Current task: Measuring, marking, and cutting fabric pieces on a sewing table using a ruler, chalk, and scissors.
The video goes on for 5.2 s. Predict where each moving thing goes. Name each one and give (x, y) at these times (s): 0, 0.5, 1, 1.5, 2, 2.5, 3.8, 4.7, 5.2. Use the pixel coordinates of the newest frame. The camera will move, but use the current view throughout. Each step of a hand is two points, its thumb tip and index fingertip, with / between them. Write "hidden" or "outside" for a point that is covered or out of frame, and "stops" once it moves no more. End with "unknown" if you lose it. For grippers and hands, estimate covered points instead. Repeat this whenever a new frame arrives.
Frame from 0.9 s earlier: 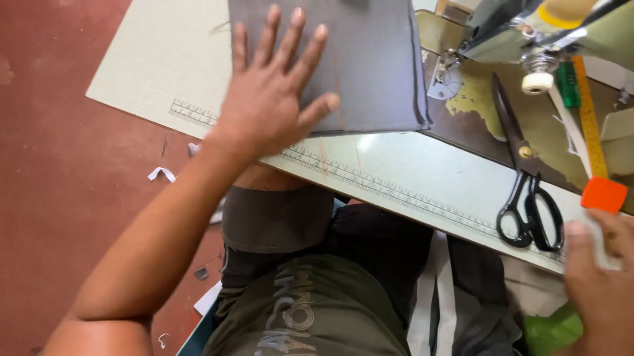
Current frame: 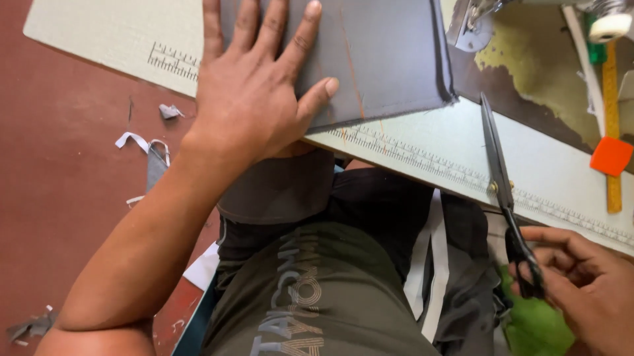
black tailor's scissors: (505, 203) (418, 246) (372, 217) (368, 204) (367, 205) (369, 209) (362, 174) (360, 155) (367, 201)
grey fabric with orange chalk lines: (337, 54) (340, 74) (333, 74) (334, 78) (334, 80) (336, 76) (332, 67) (326, 56) (320, 84)
left hand: (337, 79)/outside (272, 18)/(251, 38) (321, 82)/(295, 15) (324, 85)/(293, 16) (324, 85)/(295, 16) (326, 83)/(297, 11) (326, 84)/(298, 8) (324, 98)/(298, 19) (324, 138)/(296, 63)
right hand: (522, 259)/(523, 230) (468, 310)/(424, 291) (381, 285)/(375, 262) (374, 277)/(370, 252) (373, 278)/(369, 251) (376, 282)/(372, 256) (368, 235)/(364, 221) (364, 212)/(360, 205) (378, 269)/(373, 254)

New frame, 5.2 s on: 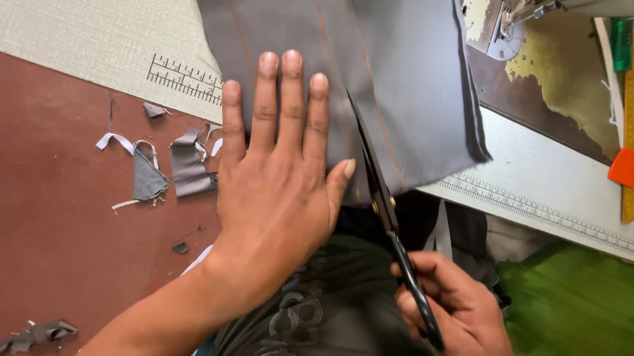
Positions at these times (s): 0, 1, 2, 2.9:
black tailor's scissors: (387, 218) (382, 203) (392, 218) (383, 199)
left hand: (352, 159)/(322, 75) (331, 98)/(297, 6) (326, 76)/outside (325, 103)/(283, 9)
right hand: (403, 293)/(394, 274) (398, 278)/(390, 259) (414, 296)/(406, 278) (398, 276)/(400, 266)

